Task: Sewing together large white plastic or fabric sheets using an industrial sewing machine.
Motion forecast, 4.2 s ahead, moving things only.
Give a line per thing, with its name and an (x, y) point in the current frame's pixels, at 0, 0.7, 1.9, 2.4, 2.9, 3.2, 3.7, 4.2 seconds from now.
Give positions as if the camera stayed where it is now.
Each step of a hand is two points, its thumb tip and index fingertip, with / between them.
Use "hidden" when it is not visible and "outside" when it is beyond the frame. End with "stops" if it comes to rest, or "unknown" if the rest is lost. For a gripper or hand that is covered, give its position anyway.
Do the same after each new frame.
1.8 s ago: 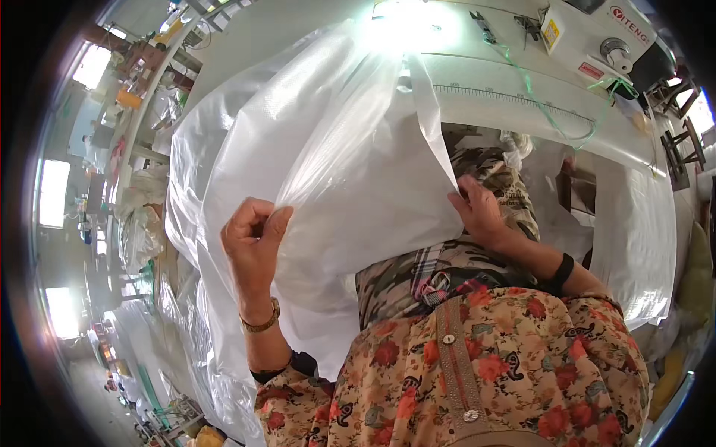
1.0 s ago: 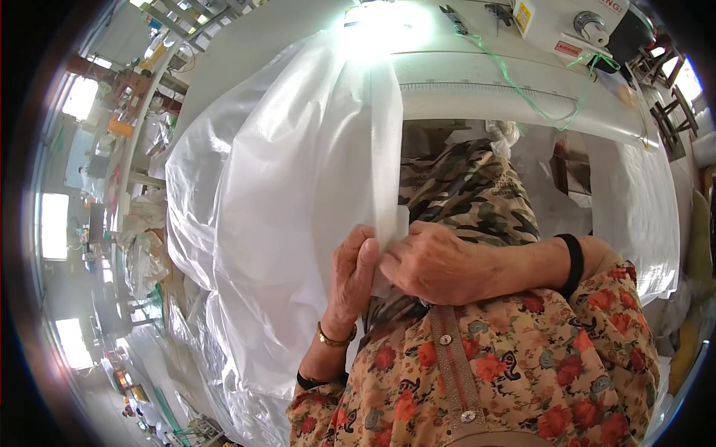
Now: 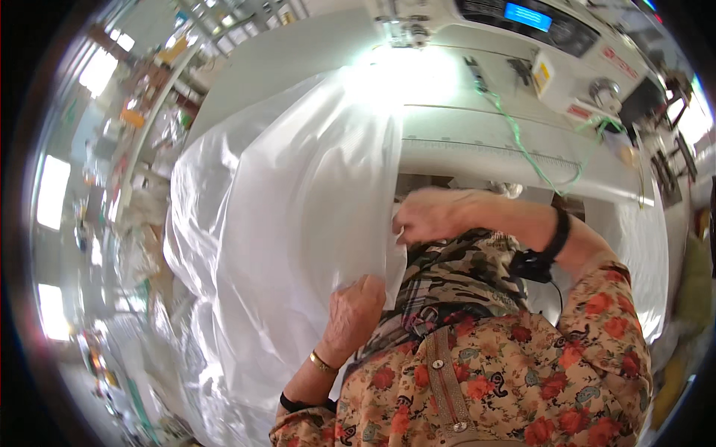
large white plastic sheeting: (293, 212) (281, 247) (299, 230) (299, 202) (284, 167) (270, 162) (287, 179) (301, 179)
left hand: (377, 290)/(374, 293) (374, 281)/(368, 260) (407, 279)/(412, 266) (418, 251)/(412, 254) (409, 174)/(417, 163) (410, 127)/(414, 117) (350, 280)/(328, 256) (287, 348)/(285, 336)
right hand: (405, 241)/(404, 235) (396, 185)/(396, 176) (397, 96)/(400, 78) (405, 103)/(425, 82) (406, 91)/(418, 92) (409, 84)/(414, 87) (405, 86)/(408, 71) (451, 216)/(471, 191)

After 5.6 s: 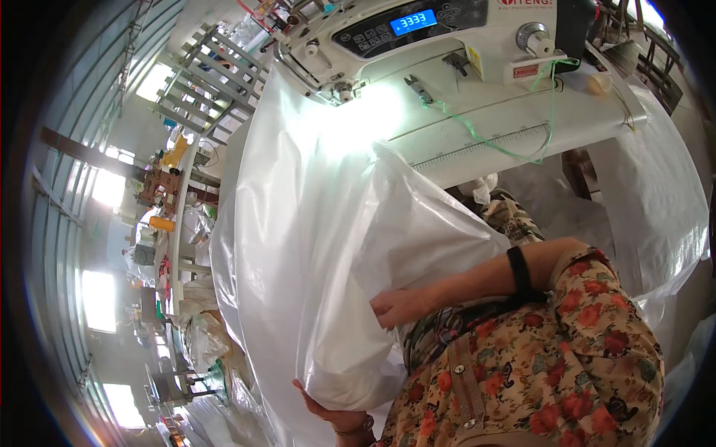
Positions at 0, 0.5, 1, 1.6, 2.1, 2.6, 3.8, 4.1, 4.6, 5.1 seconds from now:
large white plastic sheeting: (324, 235) (329, 248) (328, 244) (324, 249) (318, 261) (315, 264) (323, 278) (324, 255) (321, 265) (304, 289)
left hand: (343, 387)/(298, 378) (310, 376)/(265, 369) (382, 322)/(371, 317) (363, 299)/(365, 296) (376, 286)/(374, 280) (367, 295)/(367, 300) (399, 298)/(398, 303) (389, 299)/(395, 305) (372, 289)/(373, 298) (406, 287)/(402, 292)
right hand: (370, 332)/(362, 332) (393, 367)/(367, 363) (402, 341)/(432, 331) (423, 312)/(413, 313) (408, 288)/(405, 282) (407, 272)/(411, 251) (422, 333)/(426, 328) (412, 342)/(412, 337) (477, 220)/(475, 207) (431, 302)/(439, 293)

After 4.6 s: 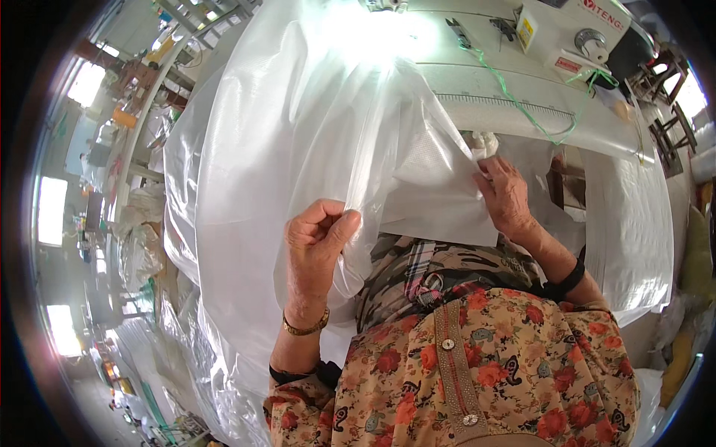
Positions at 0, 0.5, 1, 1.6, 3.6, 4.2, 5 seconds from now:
large white plastic sheeting: (296, 173) (271, 195) (271, 200) (266, 132) (278, 197) (274, 170) (244, 169)
left hand: (354, 213)/(352, 224) (396, 220)/(390, 225) (381, 218)/(380, 224) (325, 208)/(326, 201) (377, 226)/(376, 203) (391, 195)/(385, 197) (385, 56)/(385, 59)
right hand: (476, 177)/(479, 163) (424, 244)/(436, 235) (384, 277)/(390, 265) (289, 238)/(272, 219) (384, 93)/(382, 77) (382, 78)/(399, 55) (404, 61)/(397, 52)

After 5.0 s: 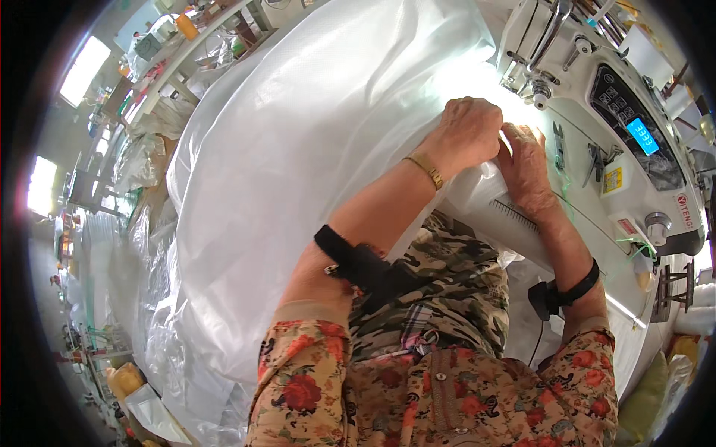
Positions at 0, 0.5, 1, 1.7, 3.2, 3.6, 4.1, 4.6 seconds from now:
large white plastic sheeting: (296, 162) (308, 161) (324, 130) (340, 140) (352, 146) (386, 167) (385, 155) (367, 145)
left hand: (486, 132)/(483, 132) (363, 306)/(366, 284) (170, 224)/(140, 229) (349, 258)/(335, 238) (258, 236)/(262, 233) (336, 248)/(335, 235) (412, 238)/(412, 197) (405, 200)/(407, 196)
right hand: (496, 143)/(494, 129) (494, 133)/(500, 118) (468, 183)/(480, 182) (487, 217)/(497, 222) (366, 357)/(381, 339) (447, 270)/(434, 269) (382, 305)/(392, 287) (450, 217)/(440, 209)

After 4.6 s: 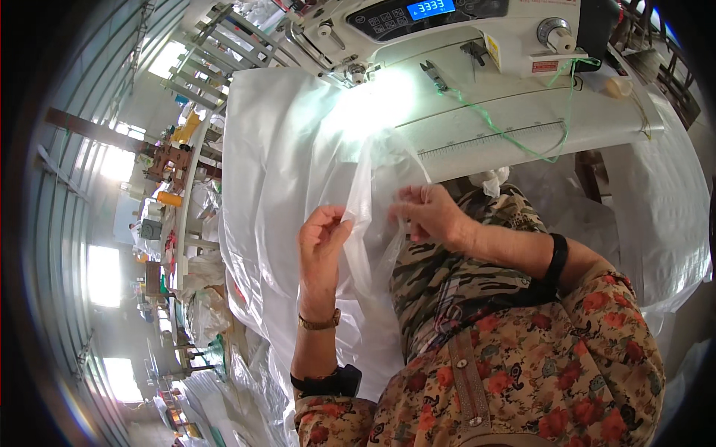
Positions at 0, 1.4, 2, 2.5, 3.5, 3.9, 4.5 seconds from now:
large white plastic sheeting: (296, 207) (305, 212) (298, 211) (296, 211) (298, 208) (295, 229) (298, 233)
left hand: (347, 220)/(348, 216) (367, 222)/(378, 224) (380, 211)/(385, 202) (388, 211)/(395, 204) (389, 211)/(386, 222) (396, 218)/(400, 229) (390, 222)/(379, 198)
right hand: (391, 206)/(391, 204) (388, 283)/(385, 271) (416, 183)/(424, 178) (389, 202)/(387, 190) (412, 234)/(412, 228) (404, 205)/(395, 201) (395, 201)/(394, 193)

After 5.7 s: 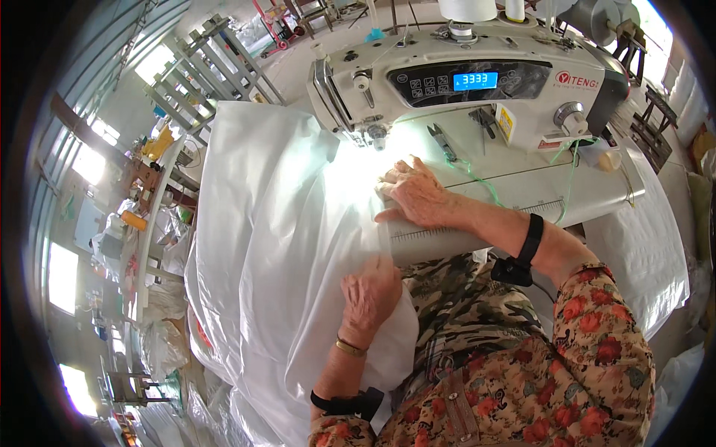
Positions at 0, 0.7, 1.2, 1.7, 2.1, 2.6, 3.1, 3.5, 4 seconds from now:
large white plastic sheeting: (285, 251) (272, 252) (276, 254) (273, 252) (298, 256) (301, 267) (289, 299) (287, 303) (278, 302)
left hand: (386, 271)/(384, 267) (381, 204)/(375, 207) (375, 220)/(374, 210) (368, 209)/(368, 206) (222, 200)/(204, 182) (246, 245)/(241, 241) (174, 341)/(146, 333) (432, 381)/(436, 363) (289, 413)/(277, 407)
right hand: (379, 219)/(382, 187) (386, 186)/(385, 180) (393, 193)/(390, 191) (391, 197)/(385, 190) (397, 201)/(385, 186) (386, 188)/(385, 185) (407, 244)/(408, 238) (351, 344)/(355, 339) (365, 344)/(366, 340)

